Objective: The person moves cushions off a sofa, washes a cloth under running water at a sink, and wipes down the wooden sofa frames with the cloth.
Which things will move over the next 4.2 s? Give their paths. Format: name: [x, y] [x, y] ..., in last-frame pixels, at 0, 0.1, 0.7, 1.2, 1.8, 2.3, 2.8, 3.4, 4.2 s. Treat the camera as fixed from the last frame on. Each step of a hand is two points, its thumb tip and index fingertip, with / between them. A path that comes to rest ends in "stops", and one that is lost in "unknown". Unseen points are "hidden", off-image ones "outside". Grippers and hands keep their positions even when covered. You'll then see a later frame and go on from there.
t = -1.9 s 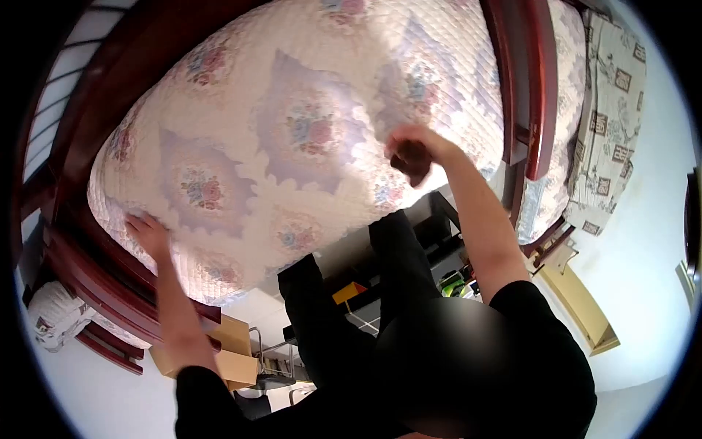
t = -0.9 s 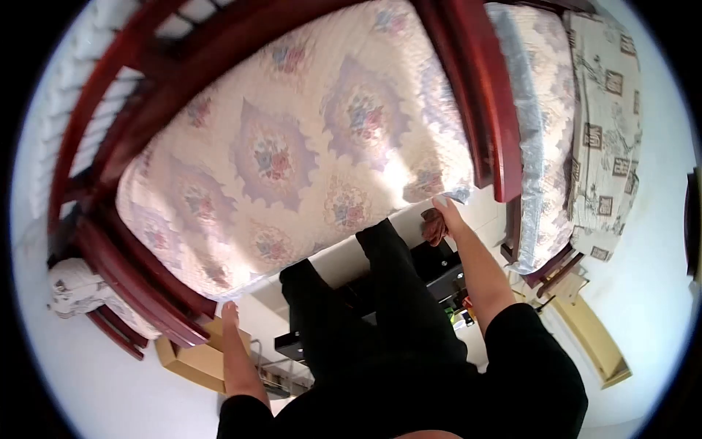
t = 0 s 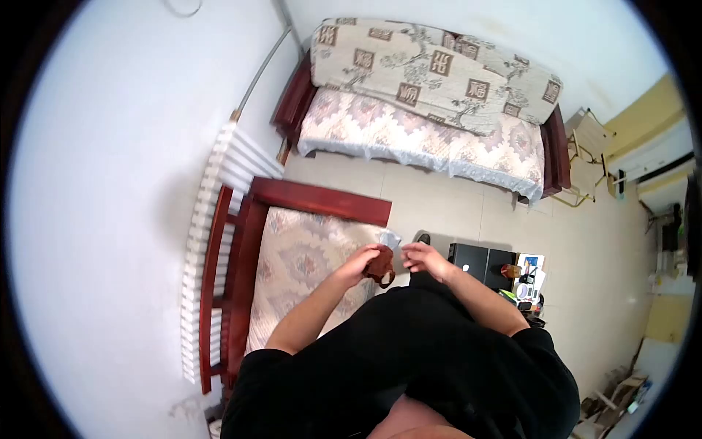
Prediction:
brown cleaning cloth: [380, 264] [403, 249] [482, 179] [435, 116] [455, 116] [469, 115] [468, 116] [380, 159] [365, 265]
long back cushion with Chinese characters: [406, 75] [406, 75] [406, 75] [406, 75] [415, 77] [416, 80] [433, 68] [380, 116] [341, 261]
left hand: [377, 254]/[387, 249] [402, 237]/[407, 235] [483, 179]/[486, 178] [432, 110]/[440, 118] [448, 105]/[452, 113] [460, 106]/[457, 107] [460, 96]/[464, 104] [340, 145]/[361, 148] [339, 284]/[333, 283]
right hand: [409, 254]/[402, 249] [425, 246]/[418, 240] [502, 178]/[499, 174] [508, 137]/[506, 138] [490, 67]/[491, 66] [479, 77]/[482, 77] [486, 58]/[484, 57] [490, 52]/[488, 37] [347, 94]/[336, 88]

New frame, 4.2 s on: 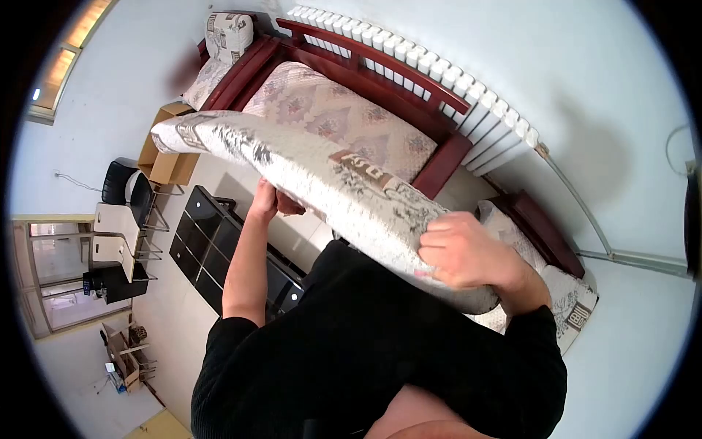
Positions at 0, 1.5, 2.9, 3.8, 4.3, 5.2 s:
brown cleaning cloth: [287, 204] [355, 225] [292, 415] [230, 426] [175, 413] [127, 367]
long back cushion with Chinese characters: [324, 187] [249, 145] stops
left hand: [277, 172]/[285, 167] [336, 206]/[355, 203] [288, 419]/[287, 415] [227, 428]/[227, 426] [171, 413]/[171, 411] [126, 369]/[125, 364]
right hand: [426, 269]/[441, 258] [403, 417]/[393, 410] outside outside [168, 437]/[169, 436] [125, 363]/[125, 362]

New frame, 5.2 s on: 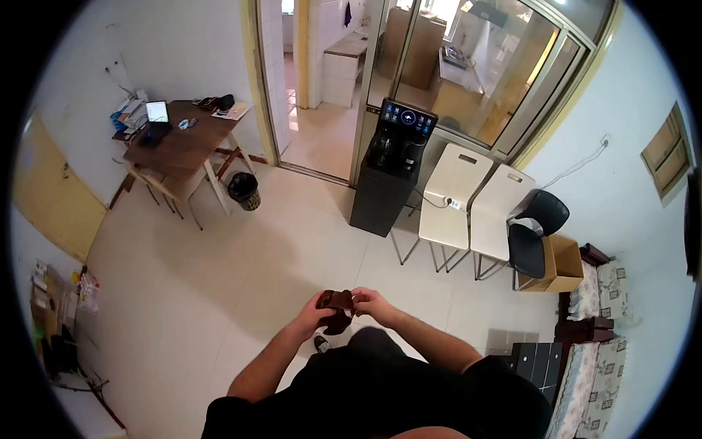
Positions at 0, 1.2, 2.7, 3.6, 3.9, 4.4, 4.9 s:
brown cleaning cloth: [337, 309] [301, 84] [387, 46] [392, 26] [386, 29] [373, 29] [369, 31]
left hand: [335, 312]/[337, 295] [292, 79]/[293, 81] [385, 42]/[386, 43] [381, 27]/[383, 27] [384, 26]/[385, 27] [368, 23]/[367, 22] [366, 24]/[365, 25]
right hand: [355, 305]/[348, 296] [313, 83]/[314, 86] [393, 50]/[395, 52] [397, 28]/[396, 28] [388, 28]/[384, 29] [373, 28]/[373, 28] [369, 30]/[368, 31]

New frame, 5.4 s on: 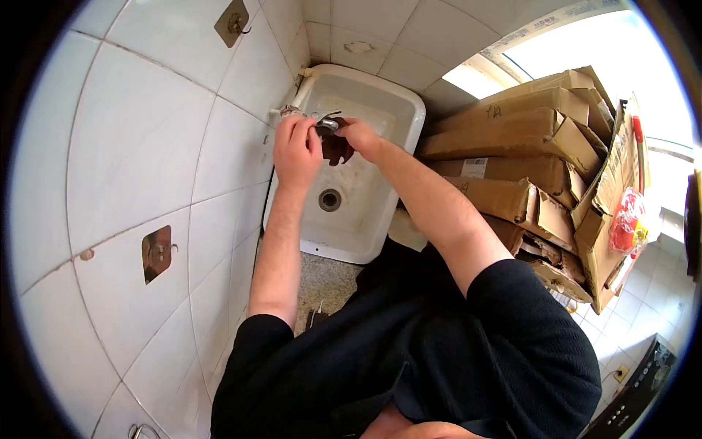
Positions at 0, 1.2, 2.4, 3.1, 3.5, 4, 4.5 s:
brown cleaning cloth: [336, 146] [341, 140] [346, 127] [325, 136] [328, 133] [340, 128] [336, 170]
left hand: [315, 129]/[313, 119] [332, 115]/[333, 107] [335, 138]/[327, 126] [318, 137]/[313, 122] [335, 146]/[327, 130] [352, 128]/[351, 122] [344, 172]/[338, 171]
right hand: [337, 131]/[327, 127] [340, 123]/[333, 122] [355, 109]/[351, 106] [347, 141]/[345, 128] [341, 133]/[339, 127] [348, 153]/[346, 126] [349, 160]/[327, 149]

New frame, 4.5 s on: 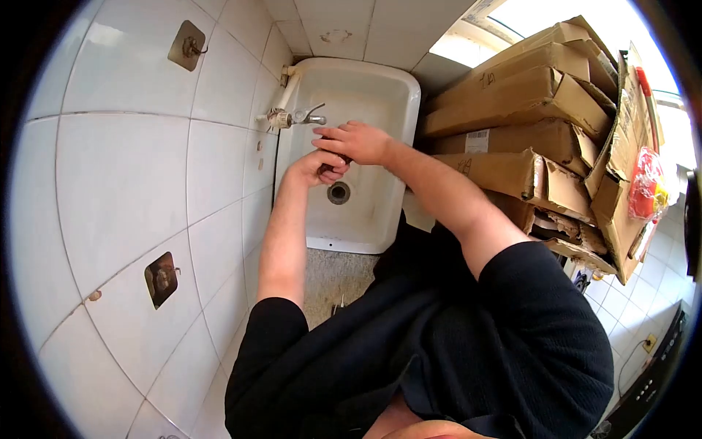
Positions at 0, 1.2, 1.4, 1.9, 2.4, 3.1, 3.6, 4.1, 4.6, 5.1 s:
brown cleaning cloth: [332, 165] [333, 121] [337, 122] [343, 130] [334, 138] [344, 121] [338, 128] [334, 130] [335, 134] [336, 117]
left hand: [341, 166]/[335, 165] [316, 121]/[318, 117] [317, 129]/[311, 121] [337, 125]/[328, 121] [335, 142]/[327, 138] [323, 146]/[325, 149] [326, 139]/[332, 117] [337, 133]/[327, 122] [325, 127]/[323, 124] [328, 140]/[313, 123]
right hand: [344, 153]/[319, 145] [340, 111]/[345, 109] [339, 110]/[344, 110] [333, 107]/[336, 104] [332, 111]/[337, 109] [355, 82]/[361, 84] [334, 135]/[332, 123] [338, 125]/[331, 120] [341, 117]/[339, 112] [331, 114]/[339, 107]

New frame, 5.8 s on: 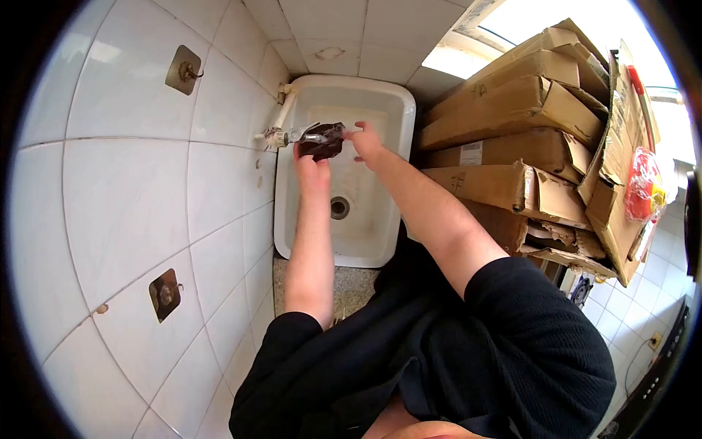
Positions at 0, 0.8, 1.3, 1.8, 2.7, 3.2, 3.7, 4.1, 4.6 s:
brown cleaning cloth: [322, 142] [332, 144] [329, 176] [322, 200] [339, 207] [346, 203] [367, 273] [370, 215] [342, 207]
left hand: [312, 142]/[302, 132] [325, 155]/[318, 145] [320, 170]/[321, 160] [329, 186]/[329, 187] [348, 207]/[316, 169] [331, 202]/[326, 181] [378, 276]/[370, 272] [376, 219]/[367, 212] [355, 216]/[340, 203]
right hand: [346, 133]/[356, 128] [329, 135]/[330, 129] [339, 171]/[332, 167] [369, 221]/[350, 218] [352, 206]/[350, 199] [353, 210]/[342, 195] [381, 253]/[358, 261] [375, 211]/[371, 205] [354, 206]/[338, 196]

